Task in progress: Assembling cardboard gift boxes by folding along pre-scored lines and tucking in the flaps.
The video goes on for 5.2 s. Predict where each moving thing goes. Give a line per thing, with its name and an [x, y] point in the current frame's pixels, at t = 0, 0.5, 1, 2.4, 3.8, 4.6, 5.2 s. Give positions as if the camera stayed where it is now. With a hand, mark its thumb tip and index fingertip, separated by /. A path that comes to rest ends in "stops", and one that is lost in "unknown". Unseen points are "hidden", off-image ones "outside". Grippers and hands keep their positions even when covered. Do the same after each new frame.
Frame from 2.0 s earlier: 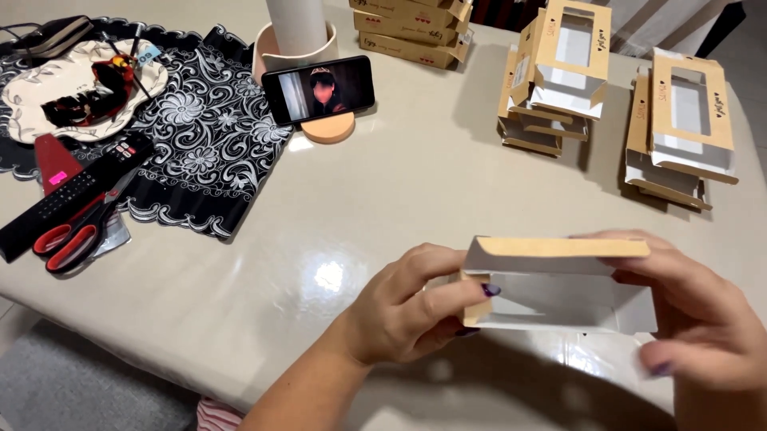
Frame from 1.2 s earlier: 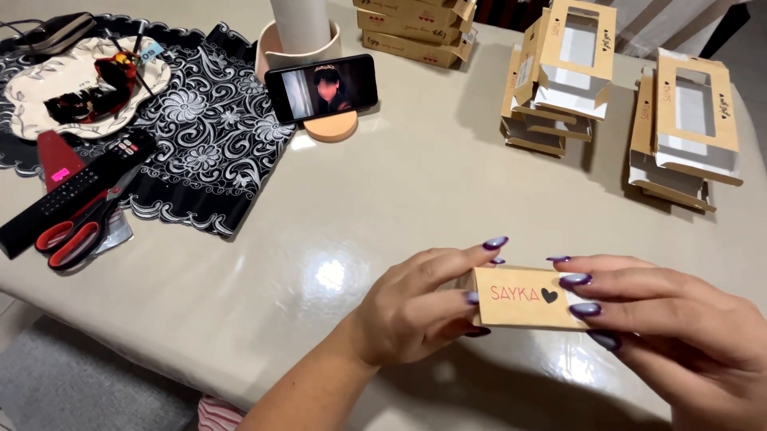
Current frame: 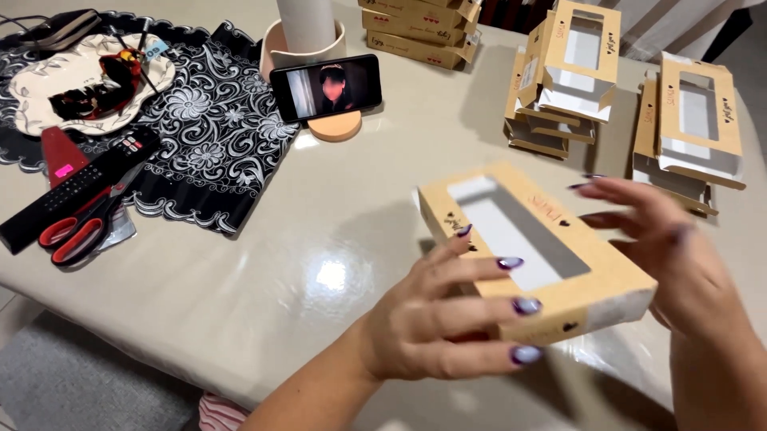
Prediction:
kraft cardboard gift box with window: [533, 251] [545, 205] [536, 264] [521, 297] [515, 297] [518, 287] [520, 287]
left hand: [504, 345]/[519, 354] [483, 319]/[456, 195] [474, 283]/[475, 216] [488, 306]/[478, 264] [485, 291]/[505, 282] [482, 283]/[511, 263] [478, 284]/[514, 265]
right hand: [681, 226]/[597, 189] [590, 241]/[571, 178] [590, 294]/[646, 241] [597, 293]/[578, 268] [579, 312]/[564, 274] [585, 289]/[550, 264] [587, 287]/[549, 262]

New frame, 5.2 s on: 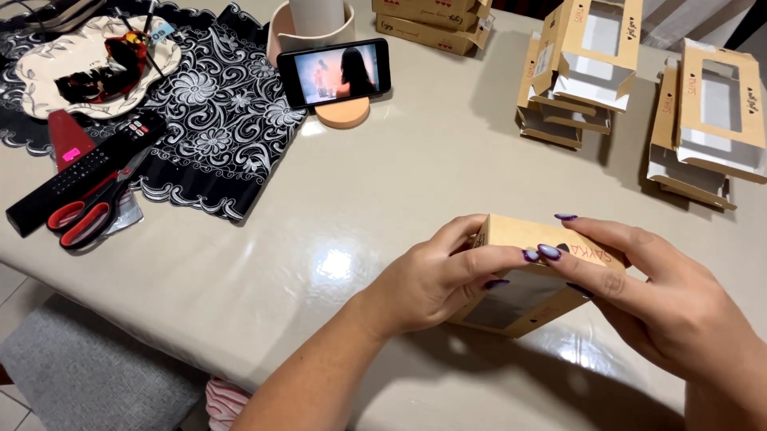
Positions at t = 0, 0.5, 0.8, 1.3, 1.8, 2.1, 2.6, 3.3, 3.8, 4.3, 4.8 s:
kraft cardboard gift box with window: [527, 280] [527, 278] [517, 274] [511, 278] [506, 236] [404, 229] [262, 235] [253, 232] [249, 243] stops
kraft cardboard gift box with window: [721, 107] [721, 107] [721, 107] [721, 107] [721, 107] [721, 107] [721, 107] [721, 107] [721, 107] [725, 104] outside
left hand: [484, 276]/[521, 258] [493, 277]/[522, 253] [488, 267]/[514, 236] [475, 242]/[495, 204] [504, 269]/[503, 216] [565, 386]/[594, 393] [543, 352]/[543, 362] [359, 191]/[361, 161] [359, 211]/[333, 198] [386, 207]/[372, 178] [449, 218]/[462, 205]
right hand: [596, 281]/[558, 255] [596, 281]/[560, 253] [581, 281]/[582, 220] [575, 287]/[584, 200] [551, 218]/[563, 167] [448, 204]/[450, 182] [330, 233]/[351, 196] [393, 221]/[384, 188] [678, 162]/[692, 137] [719, 178]/[724, 173] outside

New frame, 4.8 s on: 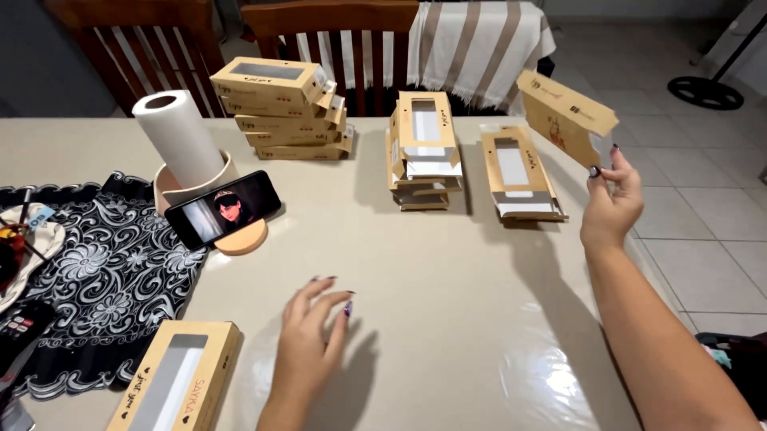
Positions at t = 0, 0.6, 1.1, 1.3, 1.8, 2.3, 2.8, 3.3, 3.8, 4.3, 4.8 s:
kraft cardboard gift box with window: [567, 116] [362, 325] [380, 333] [407, 348] [410, 346] [400, 356] [399, 354] [399, 354] [408, 342] [404, 347] [407, 349]
left hand: [341, 313]/[350, 298] [270, 294]/[290, 280] [336, 393]/[338, 343] [363, 406]/[377, 372] [386, 381]/[382, 369] [394, 397]/[387, 377] [405, 403]/[373, 363] [389, 407]/[400, 380] [390, 394]/[384, 354] [390, 401]/[382, 356] [383, 404]/[383, 358]
right hand: [596, 173]/[602, 179] [460, 415]/[476, 413] [425, 383]/[422, 287] [424, 367]/[431, 333] [469, 373]/[442, 344] [454, 341]/[438, 347] [453, 334]/[432, 341] [449, 337]/[451, 344] [460, 297]/[434, 303] [450, 304]/[425, 317] [452, 305]/[426, 319]

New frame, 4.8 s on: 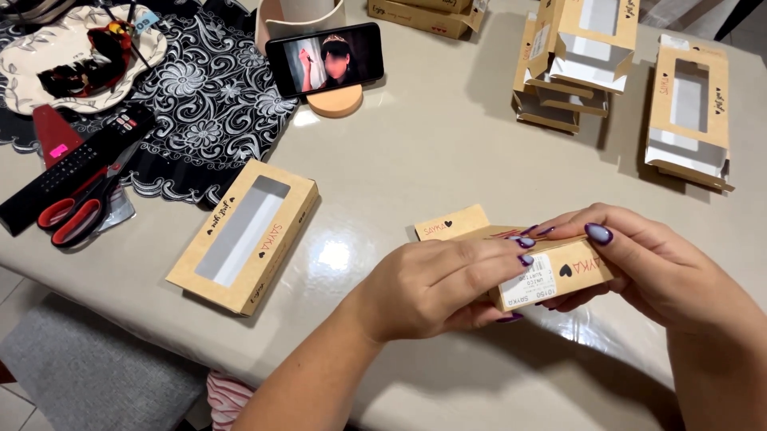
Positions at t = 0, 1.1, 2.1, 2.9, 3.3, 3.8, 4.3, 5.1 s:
kraft cardboard gift box with window: [527, 263] [519, 215] [530, 245] [542, 280] [546, 288] [534, 287] stops
left hand: [503, 310]/[518, 262] [465, 226]/[452, 158] [496, 271]/[453, 180] [485, 295]/[493, 255] [489, 297]/[501, 262] [489, 296]/[505, 263] [483, 287]/[513, 269] [482, 290]/[512, 291]
right hand: [596, 235]/[552, 240] [573, 270]/[595, 166] [567, 311]/[578, 220] [612, 308]/[602, 261] [638, 268]/[677, 227] [608, 295]/[590, 271] [603, 330]/[593, 276] [601, 330]/[583, 290]

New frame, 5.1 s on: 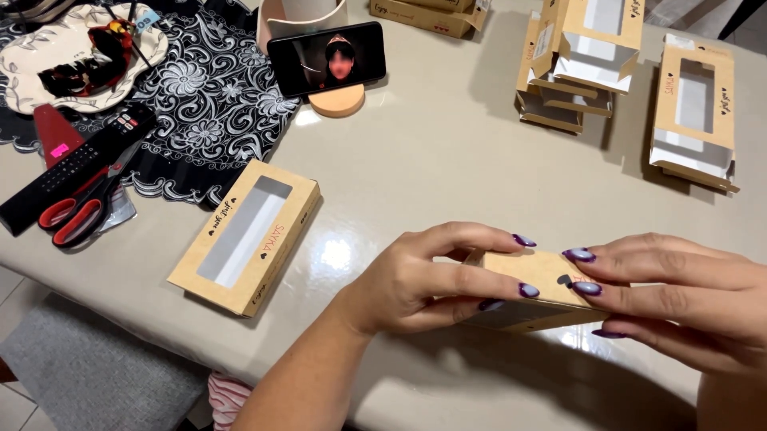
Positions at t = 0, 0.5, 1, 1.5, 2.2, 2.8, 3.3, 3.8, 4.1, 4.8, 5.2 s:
left hand: [487, 292]/[518, 294] [503, 308]/[521, 257] [501, 303]/[519, 259] stops
right hand: [606, 334]/[588, 293] [608, 335]/[588, 295] [606, 334]/[587, 293] [621, 352]/[592, 297] [607, 335]/[588, 296] stops

